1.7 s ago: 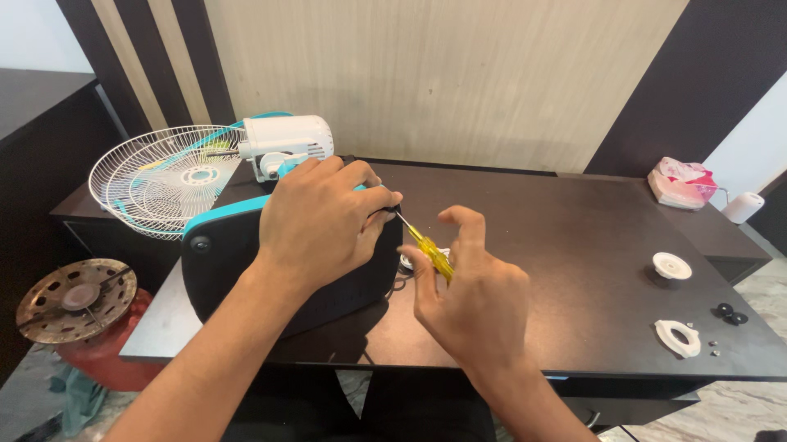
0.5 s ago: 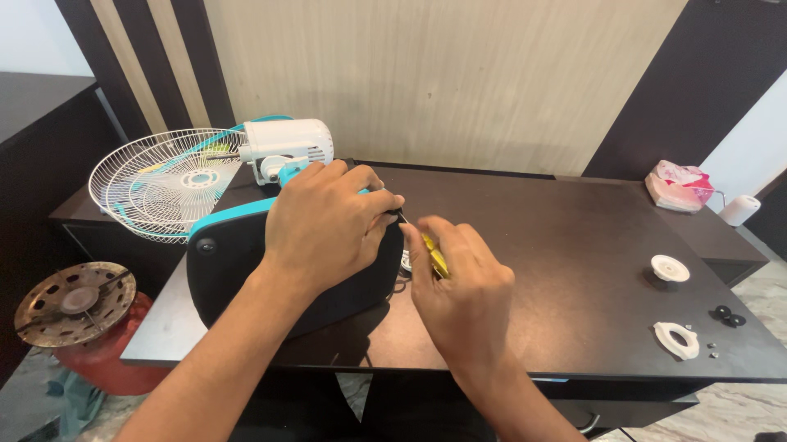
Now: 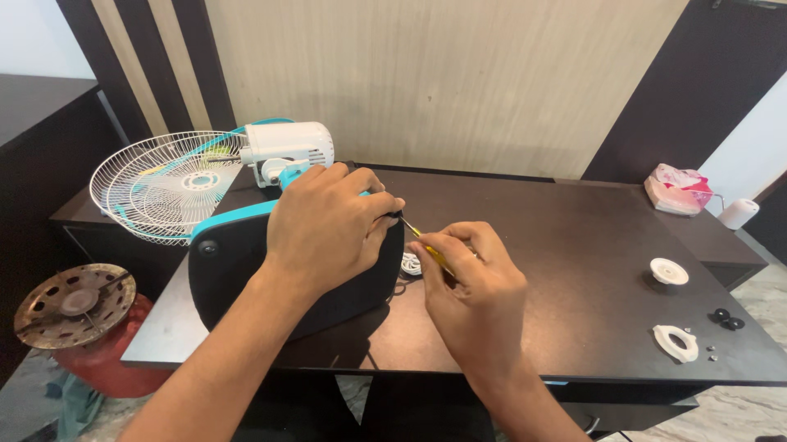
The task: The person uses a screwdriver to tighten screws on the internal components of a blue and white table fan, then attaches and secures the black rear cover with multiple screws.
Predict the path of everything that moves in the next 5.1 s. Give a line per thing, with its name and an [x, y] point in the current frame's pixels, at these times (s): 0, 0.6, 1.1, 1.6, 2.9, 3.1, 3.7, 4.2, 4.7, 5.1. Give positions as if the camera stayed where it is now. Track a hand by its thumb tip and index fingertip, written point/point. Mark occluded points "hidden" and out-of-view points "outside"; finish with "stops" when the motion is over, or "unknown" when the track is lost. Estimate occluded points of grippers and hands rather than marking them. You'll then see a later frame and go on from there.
yellow-handled screwdriver: [429, 248] [425, 240] [426, 244] [422, 243] [434, 244] [435, 243] [435, 248] [437, 251] [438, 246] [478, 265]
right hand: [412, 245]/[426, 240] [416, 250]/[425, 243] [408, 240]/[422, 238] [417, 249]/[429, 240] [422, 251]/[441, 239] [428, 250]/[440, 235] [445, 269]/[422, 244] [446, 271]/[422, 249] [427, 243]/[433, 236] [485, 265]/[474, 263]

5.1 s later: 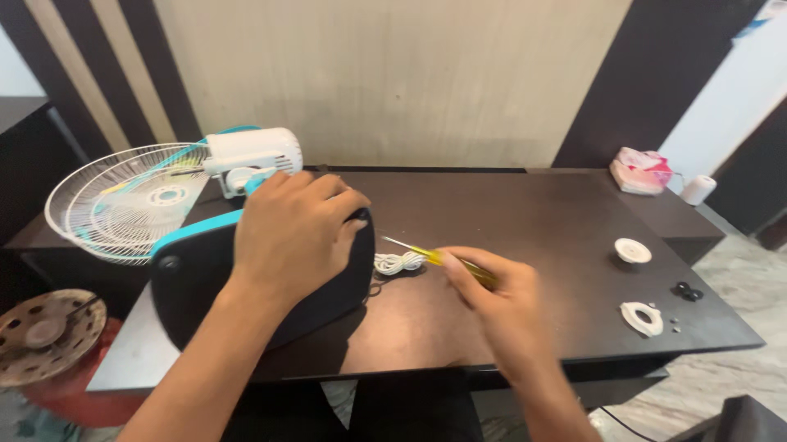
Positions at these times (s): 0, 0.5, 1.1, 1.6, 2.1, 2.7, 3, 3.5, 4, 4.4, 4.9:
yellow-handled screwdriver: [448, 260] outside [751, 305] [519, 393] [415, 403] [248, 405] [223, 396] [238, 368] [249, 351] [267, 403] [244, 397]
blue and white table fan: [246, 252] [260, 252] [260, 252] [260, 252] [260, 252] [260, 252] [269, 251] stops
black rubber foot: [694, 295] [694, 295] [698, 308] hidden hidden [203, 387] [199, 373] [201, 368] [215, 357] [221, 357] [214, 360]
left hand: [356, 225]/[358, 208] [460, 286]/[458, 274] [459, 393]/[462, 378] [435, 431]/[435, 401] [339, 419]/[342, 411] [189, 398]/[185, 381] [187, 374]/[163, 330] [192, 371]/[181, 342] [211, 371]/[206, 354] stops
right hand: [454, 260]/[444, 258] [757, 310]/[759, 315] [707, 305]/[719, 309] [475, 404]/[470, 386] [352, 425]/[344, 404] [221, 377]/[203, 372] [215, 367]/[210, 358] [213, 354]/[233, 335] [208, 358]/[240, 335] [271, 408]/[264, 382] [250, 415]/[243, 387]

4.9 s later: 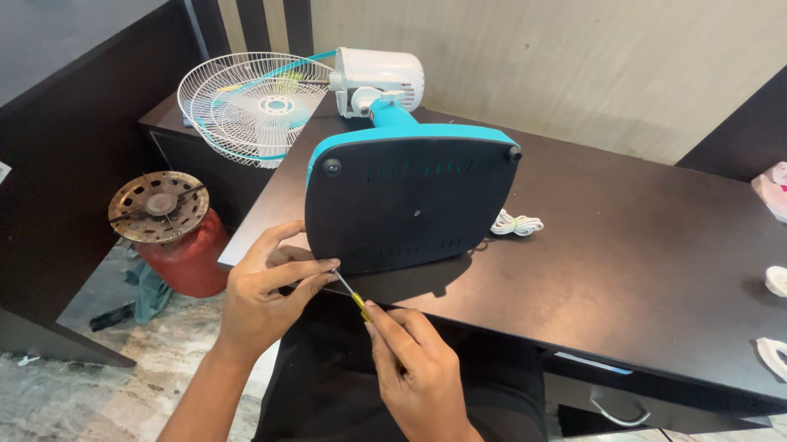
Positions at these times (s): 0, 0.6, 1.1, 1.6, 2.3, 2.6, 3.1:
yellow-handled screwdriver: [365, 309] [358, 294] [367, 314] stops
right hand: [367, 328]/[367, 300] [354, 310]/[365, 297] [363, 319]/[366, 303] [359, 316]/[368, 305] [361, 315]/[374, 322] [360, 316]/[374, 320] [360, 314]/[372, 307]

